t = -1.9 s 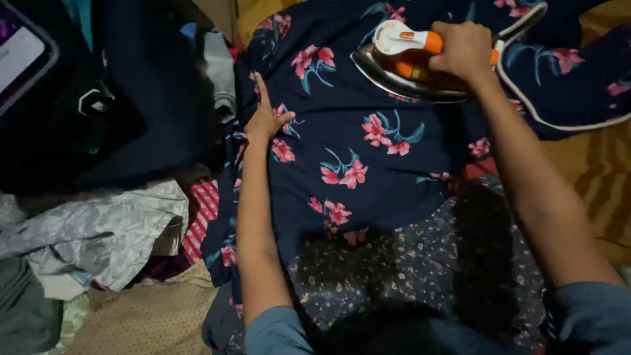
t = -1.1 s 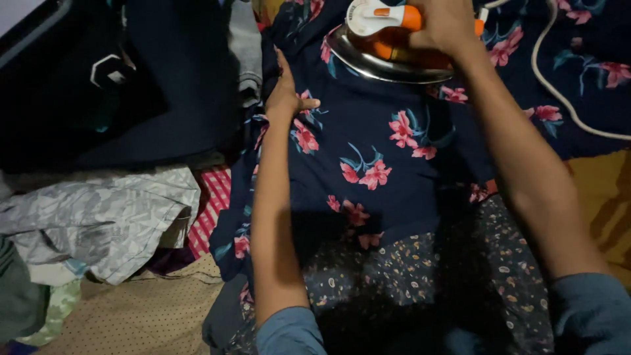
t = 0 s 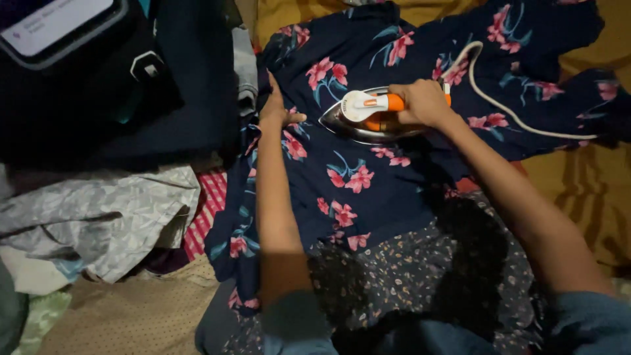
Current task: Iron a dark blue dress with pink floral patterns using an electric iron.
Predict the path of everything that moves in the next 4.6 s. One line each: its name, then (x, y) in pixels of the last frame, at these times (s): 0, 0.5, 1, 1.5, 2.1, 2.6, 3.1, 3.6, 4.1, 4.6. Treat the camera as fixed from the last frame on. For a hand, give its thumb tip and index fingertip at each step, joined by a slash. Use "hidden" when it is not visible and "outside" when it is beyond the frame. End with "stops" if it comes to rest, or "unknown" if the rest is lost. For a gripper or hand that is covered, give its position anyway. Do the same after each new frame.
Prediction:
orange and white electric iron: (380, 115) (402, 131) (381, 144) (354, 117) (354, 105) (341, 90) (344, 80) (354, 112) (395, 140) (404, 144)
dark blue dress with pink flowers: (380, 138) (380, 138) (380, 138) (412, 118) (419, 129) (386, 128) (386, 137) stops
left hand: (302, 120)/(262, 72) (300, 117)/(263, 71) (306, 112)/(264, 64) (293, 104)/(275, 74) (290, 155)/(263, 116) (281, 131)/(255, 96) (269, 147)/(257, 103) (269, 150)/(258, 107) (268, 148)/(257, 106) (267, 144)/(258, 102)
right hand: (398, 112)/(392, 98) (420, 134)/(416, 120) (395, 149)/(388, 130) (362, 116)/(367, 102) (360, 101)/(364, 84) (349, 81)/(352, 66) (351, 73)/(353, 56) (363, 104)/(357, 89) (406, 143)/(400, 128) (414, 151)/(412, 135)

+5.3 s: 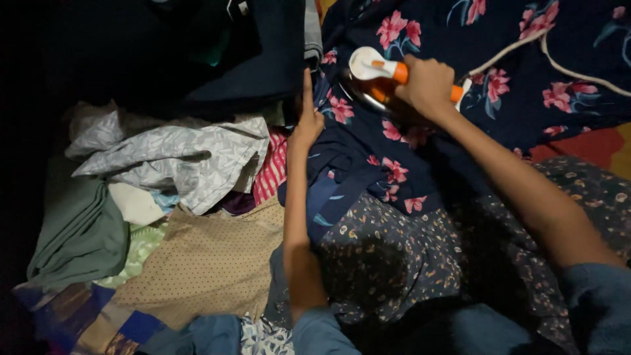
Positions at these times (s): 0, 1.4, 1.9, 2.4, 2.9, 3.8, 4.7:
orange and white electric iron: (396, 89) (436, 124) (477, 119) (429, 111) (397, 60) (435, 83) (465, 110)
right hand: (401, 87)/(406, 71) (454, 134)/(448, 110) (500, 129)/(501, 106) (440, 114)/(445, 94) (407, 52)/(414, 30) (454, 80)/(455, 60) (484, 119)/(480, 93)

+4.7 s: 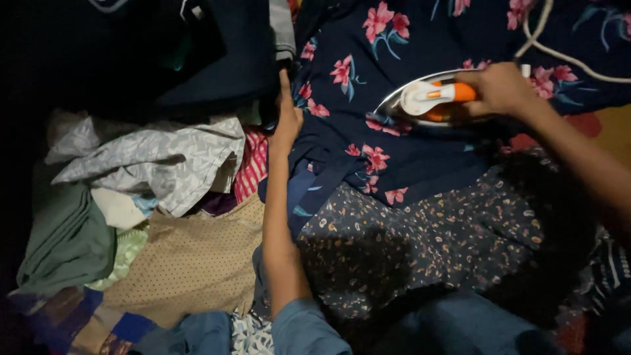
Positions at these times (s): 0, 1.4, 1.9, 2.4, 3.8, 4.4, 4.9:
orange and white electric iron: (446, 99) (344, 66) (398, 84) (397, 41) (461, 59) outside (464, 2)
right hand: (465, 106)/(459, 81) (352, 65)/(364, 40) (409, 87)/(417, 82) (410, 28)/(424, 24) (464, 66)/(475, 65) outside outside

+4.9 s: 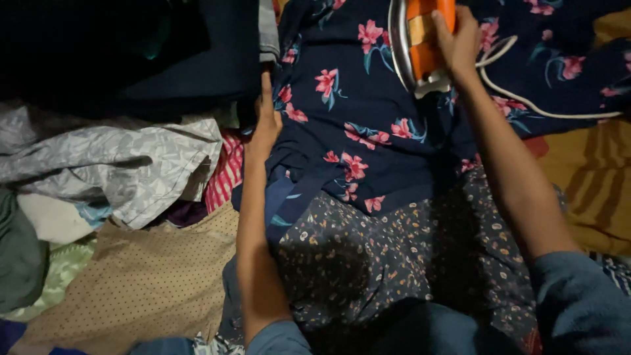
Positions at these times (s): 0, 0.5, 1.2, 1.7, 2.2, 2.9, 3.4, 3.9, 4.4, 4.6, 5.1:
orange and white electric iron: (422, 37) (433, 96) (422, 60) (417, 60) (412, 61) (412, 61) (412, 61) (412, 61) (415, 70) (421, 86) (434, 57)
dark blue dress with pink flowers: (404, 104) (404, 104) (404, 104) (401, 110) (392, 118) (396, 121) (397, 108) stops
left hand: (273, 112)/(263, 73) (276, 114)/(264, 77) (277, 122)/(259, 86) (410, 165)/(410, 140) (362, 155)/(344, 132) (359, 111)/(341, 69) (362, 46)/(352, 18) (359, 49)/(339, 21) stops
right hand: (436, 12)/(449, 9) (462, 93)/(468, 89) (462, 32)/(473, 29) unknown

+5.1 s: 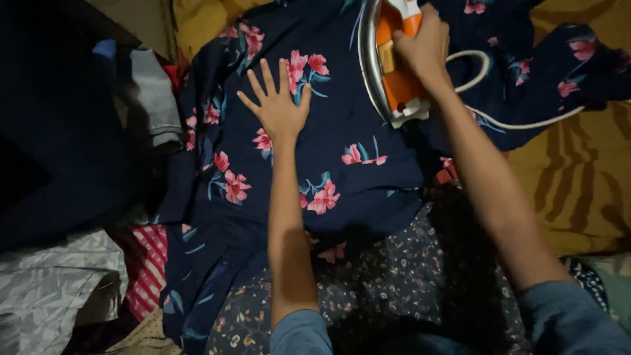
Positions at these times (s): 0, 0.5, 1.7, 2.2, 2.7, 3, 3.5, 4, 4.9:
orange and white electric iron: (394, 59) hidden hidden hidden (406, 70) (390, 74) (340, 72) (323, 55) (294, 88)
dark blue dress with pink flowers: (360, 133) (360, 133) (360, 133) (360, 133) (371, 146) (368, 150) stops
left hand: (307, 84)/(280, 59) (307, 85)/(280, 59) (312, 85)/(286, 59) (376, 117)/(346, 78) (415, 226)/(407, 187) (371, 206)/(339, 161) (363, 215)/(320, 170) (360, 221)/(318, 172) (360, 215)/(315, 168)

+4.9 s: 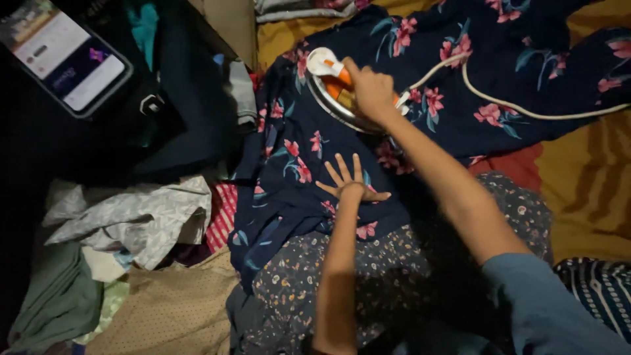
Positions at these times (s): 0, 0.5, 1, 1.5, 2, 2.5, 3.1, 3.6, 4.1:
orange and white electric iron: (345, 93) (421, 83) (432, 82) (428, 33) (443, 80) (457, 82) (458, 50) (434, 79) (409, 97)
left hand: (391, 199)/(353, 154) (394, 198)/(359, 151) (401, 190)/(362, 147) (398, 191)/(361, 147) (402, 194)/(362, 150) (348, 118)/(325, 93) (343, 107)/(313, 84) (344, 101)/(313, 79) (344, 101)/(313, 79)
right hand: (352, 82)/(347, 60) (434, 81)/(438, 48) (443, 78)/(452, 40) (441, 28)/outside (453, 79)/(468, 43) (464, 84)/(489, 50) (468, 6)/(492, 3) (435, 61)/(450, 50) (408, 91)/(428, 83)

